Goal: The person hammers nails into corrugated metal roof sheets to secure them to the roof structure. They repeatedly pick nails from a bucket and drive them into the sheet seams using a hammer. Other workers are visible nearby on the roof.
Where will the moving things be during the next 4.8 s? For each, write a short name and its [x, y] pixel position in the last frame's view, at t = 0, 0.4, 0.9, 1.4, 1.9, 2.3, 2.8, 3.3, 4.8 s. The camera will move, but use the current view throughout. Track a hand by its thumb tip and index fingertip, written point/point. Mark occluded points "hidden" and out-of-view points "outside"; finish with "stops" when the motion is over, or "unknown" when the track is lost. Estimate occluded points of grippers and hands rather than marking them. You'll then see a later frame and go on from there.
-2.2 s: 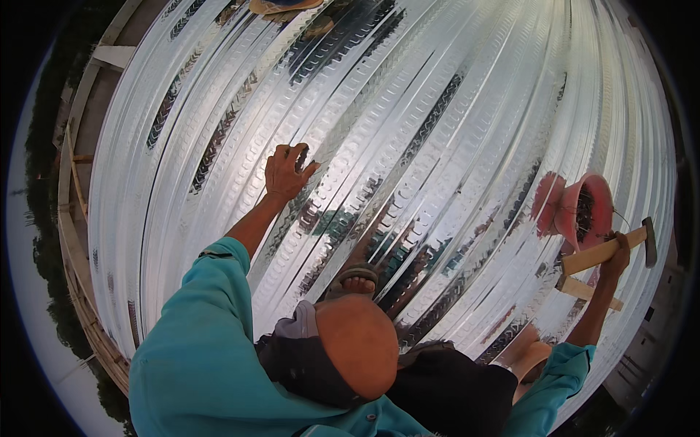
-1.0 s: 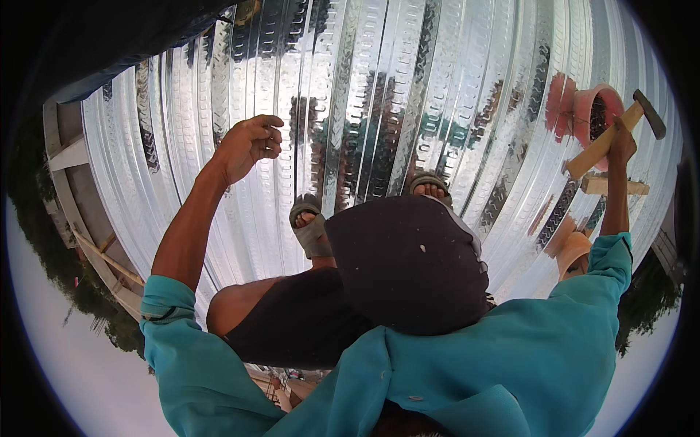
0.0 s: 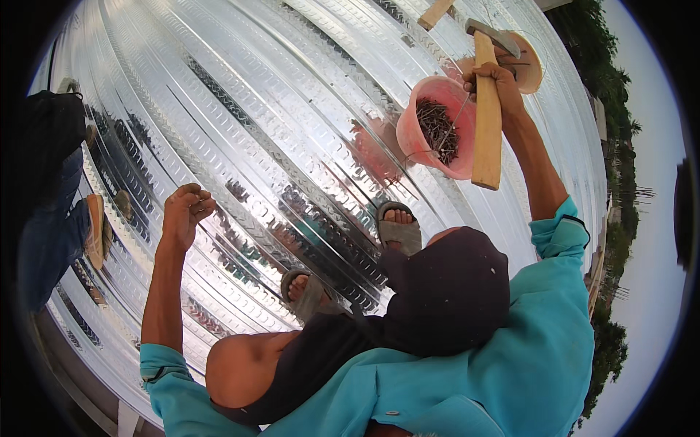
hatchet with wooden handle: [488, 87] [496, 108] [511, 81] [517, 87] [523, 100] [539, 120] [394, 157] [372, 162] [300, 150]
pink bucket of nails: [440, 128] [442, 125] [450, 103] [447, 90] [443, 96] [437, 97] stops
metal nail: hidden hidden hidden hidden hidden [213, 136] [242, 150] [251, 145] [213, 201]
left hand: [193, 198]/[198, 188] [359, 120]/[364, 125] [418, 97]/[416, 99] [426, 96]/[431, 97] [428, 89]/[426, 89] [225, 138]/[227, 129] [242, 145]/[243, 143] [250, 146]/[248, 144] [215, 197]/[212, 195]
right hand: [470, 69]/[461, 70] [493, 129]/[472, 113] [504, 73]/[491, 72] [512, 83]/[496, 72] [518, 105]/[503, 95] [525, 133]/[519, 119] [397, 182]/[396, 171] [369, 176]/[376, 171] [295, 164]/[298, 151]

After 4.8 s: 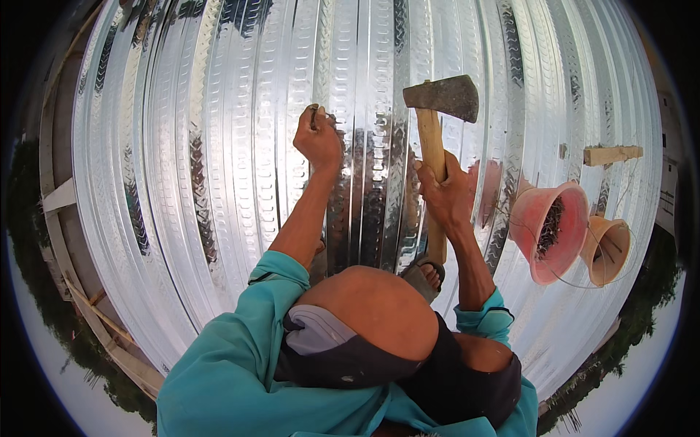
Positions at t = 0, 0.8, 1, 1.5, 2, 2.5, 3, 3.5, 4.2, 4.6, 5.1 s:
hatchet with wooden handle: [434, 158] [426, 143] [422, 147] [439, 157] [393, 131] [359, 133] [440, 204] [434, 206] [427, 186] [413, 165] [423, 174]
metal nail: [316, 111] [326, 103] [323, 108] [331, 109] [331, 111] [329, 112] [366, 130] [380, 152] [402, 189] [389, 177] [341, 130]
left hand: [321, 110]/[320, 106] [332, 112]/[330, 102] [330, 116]/[328, 105] [329, 112]/[329, 106] [330, 114]/[330, 105] [328, 115]/[330, 107] [368, 131]/[363, 128] [354, 131]/[351, 119] [398, 186]/[403, 189] [386, 181]/[388, 172] [344, 133]/[341, 127]
right hand: [420, 166]/[430, 156] [419, 163]/[427, 149] [415, 165]/[426, 149] [424, 165]/[435, 150] [380, 145]/[394, 116] [358, 150]/[373, 137] [428, 204]/[434, 206] [423, 209]/[428, 205] [407, 191]/[416, 184] [397, 173]/[407, 168] [405, 179]/[414, 177]

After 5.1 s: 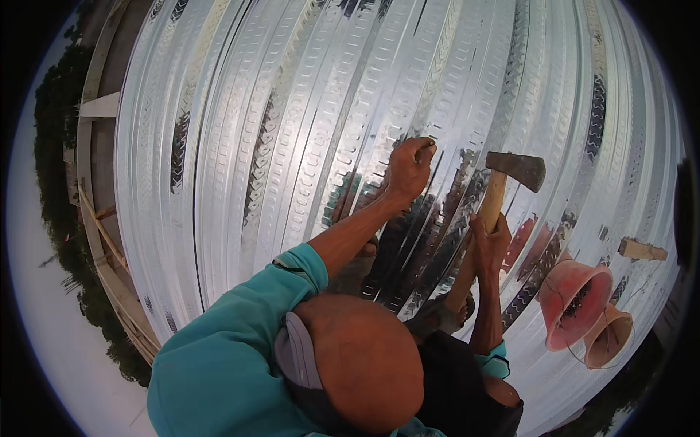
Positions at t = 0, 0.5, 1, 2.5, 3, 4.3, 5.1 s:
hatchet with wooden handle: [489, 216] [474, 219] [470, 194] [455, 164] [454, 167] [445, 181] [464, 153]
metal nail: [429, 145] [417, 123] [421, 123] hidden hidden hidden hidden
left hand: [432, 149]/[428, 142] [418, 122]/[418, 119] [421, 123]/[419, 121] [401, 171]/[383, 137] [402, 168]/[384, 134] [408, 173]/[390, 134] unknown
right hand: [472, 215]/[479, 216] [462, 217]/[469, 214] [463, 204]/[478, 186] [449, 172]/[471, 150] [442, 170]/[466, 154] [440, 177]/[468, 160] [436, 151]/[477, 134]

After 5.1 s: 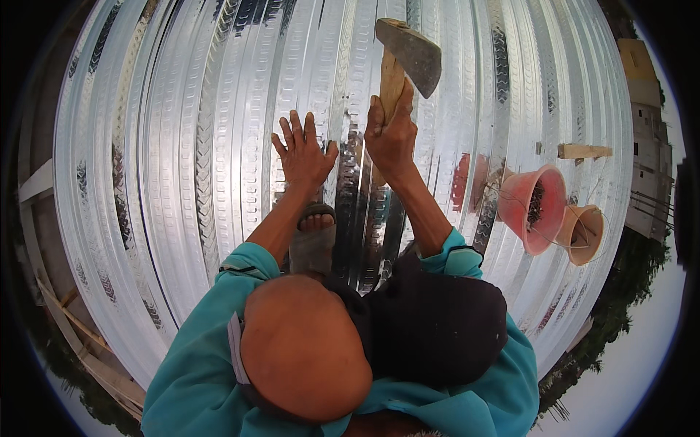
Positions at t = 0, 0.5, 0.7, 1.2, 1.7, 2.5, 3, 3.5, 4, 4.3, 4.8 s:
hatchet with wooden handle: [390, 101] [419, 196] [419, 227] [423, 231] [428, 232] [486, 136] [451, 145] [413, 220] [431, 231] stops
orange bucket: [581, 233] [581, 233] [581, 233] [581, 233] [581, 233] [581, 233] [581, 233] [581, 233] [581, 233] [580, 242] [536, 300]
metal nail: hidden hidden [412, 107] [387, 141] [388, 121] [401, 103] [395, 104] [403, 120] [413, 129] [414, 114] [459, 165]
right hand: [366, 106]/[396, 82] [407, 200]/[416, 179] [411, 229]/[418, 215] [415, 239]/[423, 223] [418, 239]/[427, 224] [466, 142]/[496, 130] [436, 148]/[453, 142] [412, 217]/[419, 214] [574, 250]/[579, 251] [563, 241]/[561, 243] [501, 309]/[507, 309]

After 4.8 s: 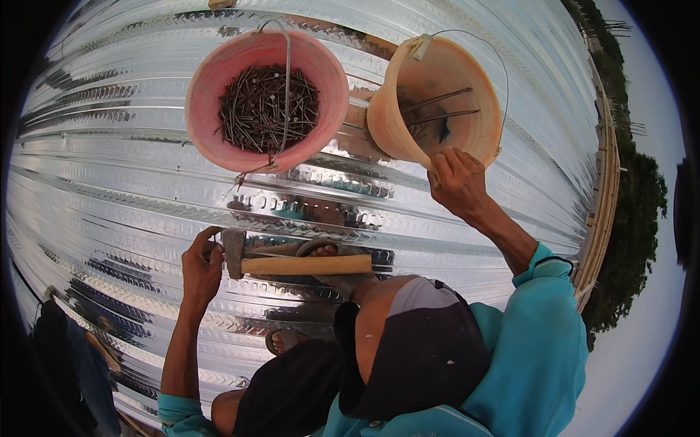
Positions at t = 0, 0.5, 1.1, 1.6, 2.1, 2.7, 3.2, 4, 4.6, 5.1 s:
hatchet with wooden handle: [290, 265] [290, 265] [290, 265] [290, 265] [290, 265] [285, 267] [196, 286] [198, 283] [213, 279] [204, 277]
orange bucket: [436, 105] [432, 128] stops
metal nail: hidden hidden hidden [432, 104] [257, 282] [182, 262] [183, 257] [186, 254] hidden hidden
left hand: [216, 249]/[216, 228] [328, 230]/[331, 210] [316, 223]/[312, 206] [278, 245]/[281, 230] [257, 293]/[248, 278] [182, 263]/[178, 259] [186, 258]/[181, 255] [188, 258]/[185, 254] [215, 280]/[193, 281] [217, 279]/[194, 279]
right hand: [431, 166]/[434, 161] [417, 106]/[411, 101] [398, 111]/[398, 105] [438, 114]/[437, 120] [252, 285]/[261, 281] [286, 282]/[284, 266] [213, 304]/[191, 271] [216, 294]/[194, 270] [223, 285]/[206, 260] [212, 286]/[197, 259]

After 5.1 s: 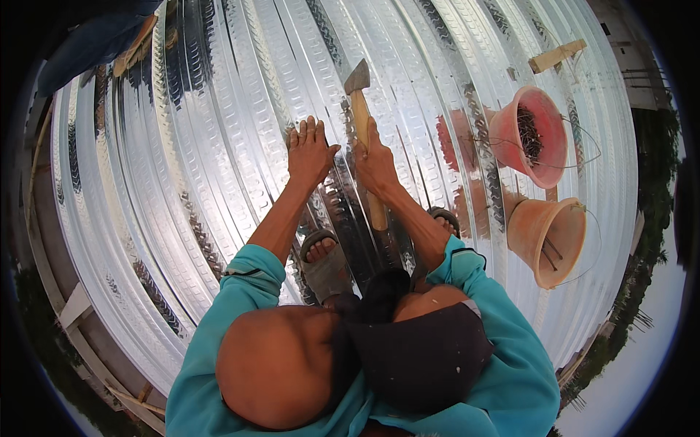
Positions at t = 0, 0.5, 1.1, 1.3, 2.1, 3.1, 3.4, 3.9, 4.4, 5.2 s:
hatchet with wooden handle: [365, 133] [369, 115] [396, 127] [350, 137] [359, 150] [349, 182] [372, 204] stops
left hand: [336, 147]/[318, 123] [334, 145]/[316, 122] [334, 145]/[316, 121] [334, 146]/[316, 121] [338, 140]/[319, 115] [321, 154]/[312, 133] [301, 169]/[301, 150] [298, 182]/[299, 167] [323, 147]/[318, 136] [474, 215]/[466, 206]
right hand: [357, 145]/[374, 120] [358, 128]/[382, 100] [373, 144]/[409, 117] [344, 143]/[361, 114] [353, 153]/[369, 127] [342, 185]/[351, 181] [415, 211]/[412, 212] [508, 245]/[508, 245] [526, 251]/[523, 250] [553, 268]/[549, 261]

